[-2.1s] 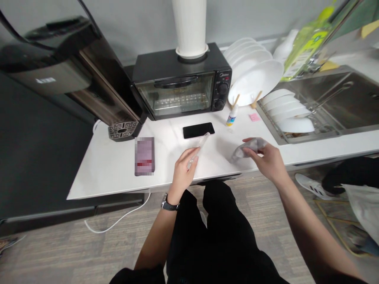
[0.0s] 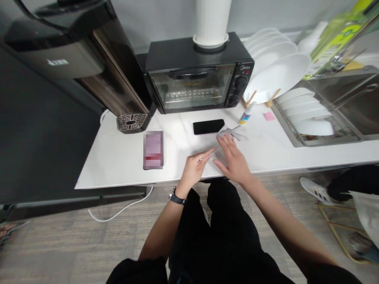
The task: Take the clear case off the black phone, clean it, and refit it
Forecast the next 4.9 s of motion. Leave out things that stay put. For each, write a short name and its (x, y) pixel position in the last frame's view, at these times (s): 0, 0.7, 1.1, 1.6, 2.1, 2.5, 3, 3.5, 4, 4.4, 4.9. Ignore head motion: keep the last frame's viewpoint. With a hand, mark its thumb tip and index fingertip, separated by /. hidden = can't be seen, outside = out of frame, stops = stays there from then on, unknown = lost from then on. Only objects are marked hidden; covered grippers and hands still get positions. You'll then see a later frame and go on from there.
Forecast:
clear phone case: (214, 148) (210, 156) (215, 151) (211, 147) (211, 151) (215, 148) (209, 145) (212, 147) stops
grey-white cleaning wipe: (228, 135) (213, 150) (225, 142) (205, 150) (217, 146) (222, 141) (201, 151) (220, 138) (216, 141) (213, 148) (202, 155)
left hand: (209, 156)/(213, 156) (204, 161)/(202, 169) (210, 157)/(212, 161) (209, 158)/(210, 163) (209, 157)/(212, 158) (209, 157)/(212, 159) (208, 157)/(210, 159) (208, 156)/(213, 156) (207, 155)/(207, 161) (208, 154)/(209, 161) (208, 155)/(205, 162)
right hand: (207, 166)/(209, 142) (209, 166)/(204, 148) (209, 165)/(213, 140) (201, 174)/(203, 148) (203, 168)/(208, 143) (204, 166)/(212, 141) (195, 175)/(200, 146) (201, 166)/(212, 138) (202, 169)/(208, 141) (204, 171)/(213, 140) (201, 177)/(200, 148)

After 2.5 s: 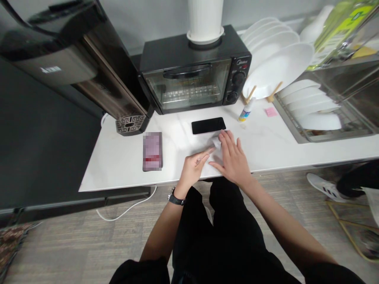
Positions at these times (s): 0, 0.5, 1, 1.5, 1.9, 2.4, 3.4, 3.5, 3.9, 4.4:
grey-white cleaning wipe: (220, 141) (199, 152) (218, 138) (214, 142) (211, 149) (200, 156) (215, 149) (199, 159) (199, 158) (209, 156)
left hand: (207, 157)/(210, 160) (206, 157)/(209, 160) (206, 157)/(212, 157) (205, 156)/(206, 162) (206, 155)/(208, 161) (206, 156)/(203, 162) (207, 157)/(205, 164) (207, 158)/(204, 164) (208, 157)/(204, 163) (208, 155)/(205, 162)
right hand: (202, 167)/(209, 141) (193, 176)/(198, 147) (200, 167)/(209, 138) (201, 170)/(205, 141) (203, 172)/(210, 140) (199, 178)/(198, 149) (205, 172)/(207, 145) (202, 180)/(199, 153) (200, 176)/(197, 151) (205, 171)/(202, 147)

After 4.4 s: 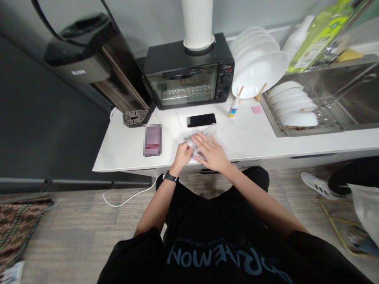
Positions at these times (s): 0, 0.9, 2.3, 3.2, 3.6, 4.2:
grey-white cleaning wipe: (198, 143) (208, 137) (207, 136) (199, 140) (206, 135) (221, 136)
left hand: (198, 143)/(196, 149) (199, 143)/(198, 146) (200, 144)/(199, 148) (199, 143)/(198, 146) (199, 143)/(198, 147) (201, 142)/(201, 140)
right hand: (194, 155)/(193, 135) (197, 150)/(200, 130) (197, 151)/(200, 132) (190, 156)/(194, 134) (192, 152)/(197, 131) (215, 134)/(208, 131)

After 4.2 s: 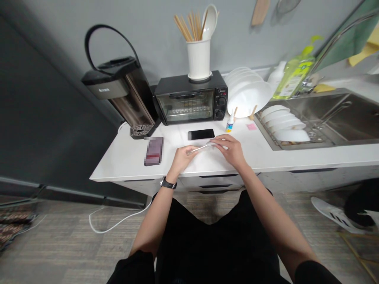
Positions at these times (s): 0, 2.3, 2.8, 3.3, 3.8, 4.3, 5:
grey-white cleaning wipe: (219, 145) (196, 146) (198, 145) (201, 143) (232, 151) (193, 156) (192, 155)
left hand: (200, 151)/(200, 150) (202, 149)/(206, 150) (204, 148)/(206, 151) (204, 148)/(208, 145) (203, 165)/(194, 141) (194, 163)/(192, 144) (195, 165)/(192, 145)
right hand: (214, 143)/(207, 141) (205, 150)/(192, 139) (208, 148)/(195, 138) (213, 145)/(200, 140) (243, 146)/(236, 143) (186, 172)/(188, 157) (187, 175)/(187, 159)

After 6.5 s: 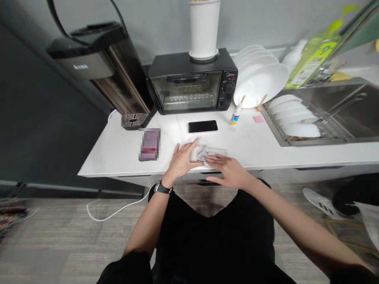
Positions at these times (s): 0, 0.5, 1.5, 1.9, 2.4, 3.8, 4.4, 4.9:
grey-white cleaning wipe: (204, 155) (216, 152) (198, 151) (207, 152) (220, 152) (199, 150) (197, 154) (212, 155)
right hand: (206, 179)/(199, 163) (220, 173)/(217, 158) (197, 169)/(190, 154) (215, 178)/(207, 162) (220, 170)/(216, 156) (203, 178)/(200, 159) (194, 178)/(196, 160) (208, 177)/(209, 161)

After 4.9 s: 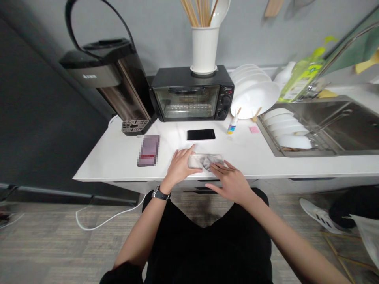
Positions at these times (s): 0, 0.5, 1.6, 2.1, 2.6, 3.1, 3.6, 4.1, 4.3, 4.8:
grey-white cleaning wipe: (210, 163) (212, 159) (201, 159) (194, 160) (194, 164) (198, 161) (211, 160) (209, 158) (205, 163) (214, 159)
right hand: (205, 184)/(206, 168) (213, 175)/(211, 162) (203, 172)/(200, 158) (192, 172)/(190, 161) (189, 179)/(189, 167) (200, 181)/(201, 165) (211, 177)/(211, 163) (211, 170)/(209, 158) (206, 181)/(206, 167) (218, 174)/(215, 161)

